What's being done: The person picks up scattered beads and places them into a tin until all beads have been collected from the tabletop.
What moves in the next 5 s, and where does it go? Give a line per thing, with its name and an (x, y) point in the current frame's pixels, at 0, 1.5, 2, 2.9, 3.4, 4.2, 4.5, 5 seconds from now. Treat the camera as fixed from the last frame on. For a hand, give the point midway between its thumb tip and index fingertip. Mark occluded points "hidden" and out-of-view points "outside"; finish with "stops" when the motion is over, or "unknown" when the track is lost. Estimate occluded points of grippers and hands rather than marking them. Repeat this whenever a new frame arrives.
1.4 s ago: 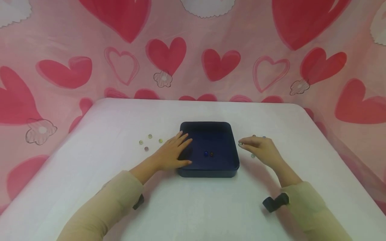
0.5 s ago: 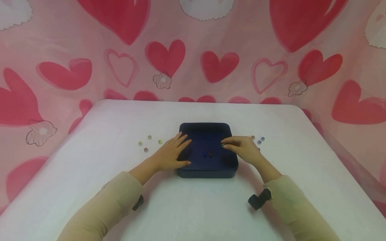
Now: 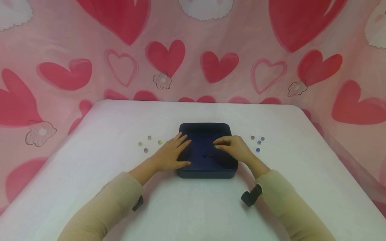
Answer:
green glass bead: (215, 147) (206, 148) stops
right hand: (215, 146) (207, 148) (207, 149) (206, 147) (210, 144) (227, 139) (234, 138) (246, 138)

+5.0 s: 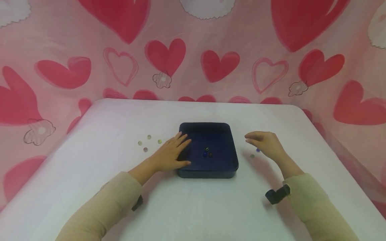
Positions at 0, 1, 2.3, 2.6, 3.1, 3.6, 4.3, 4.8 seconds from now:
light blue glass bead: hidden hidden (262, 139) (262, 139) (263, 137) (255, 134) (237, 135) (224, 138)
right hand: (247, 139) (264, 139) (267, 139) (266, 139) (266, 136) (257, 133) (239, 134) (224, 138)

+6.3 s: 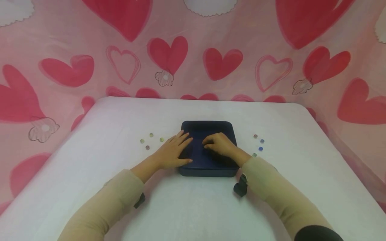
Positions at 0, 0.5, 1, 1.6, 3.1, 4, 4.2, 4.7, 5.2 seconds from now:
right hand: (203, 147) (203, 149) (204, 149) (208, 144) (238, 138) (258, 140) (262, 140) (268, 138) (266, 140)

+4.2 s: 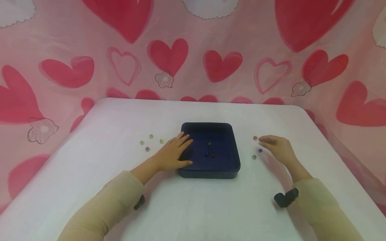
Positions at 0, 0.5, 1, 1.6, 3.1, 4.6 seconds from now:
light blue glass bead: (262, 143) (262, 143) (262, 143) (262, 143) (224, 138) (203, 147)
right hand: (261, 141) (268, 140) (265, 142) (264, 142) (224, 138) (203, 148)

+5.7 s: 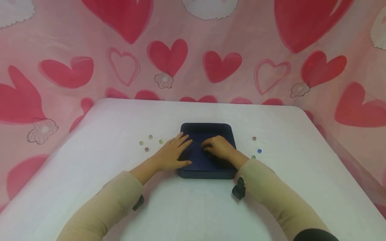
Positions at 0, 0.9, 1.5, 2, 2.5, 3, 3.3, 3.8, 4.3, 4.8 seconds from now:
right hand: (203, 149) (219, 141) (234, 139) (248, 138) (255, 138) (261, 137) (259, 137) (256, 138) (256, 139) (252, 137)

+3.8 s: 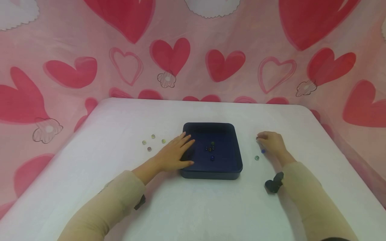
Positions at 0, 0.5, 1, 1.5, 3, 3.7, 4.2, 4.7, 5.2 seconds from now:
reddish glass bead: (258, 138) (257, 138) (253, 137) (245, 134) (208, 148) (206, 155) (206, 156) (209, 155) (209, 155)
right hand: (260, 138) (260, 138) (256, 137) (246, 134) (207, 149) (205, 156) (206, 158) (211, 152) (229, 142)

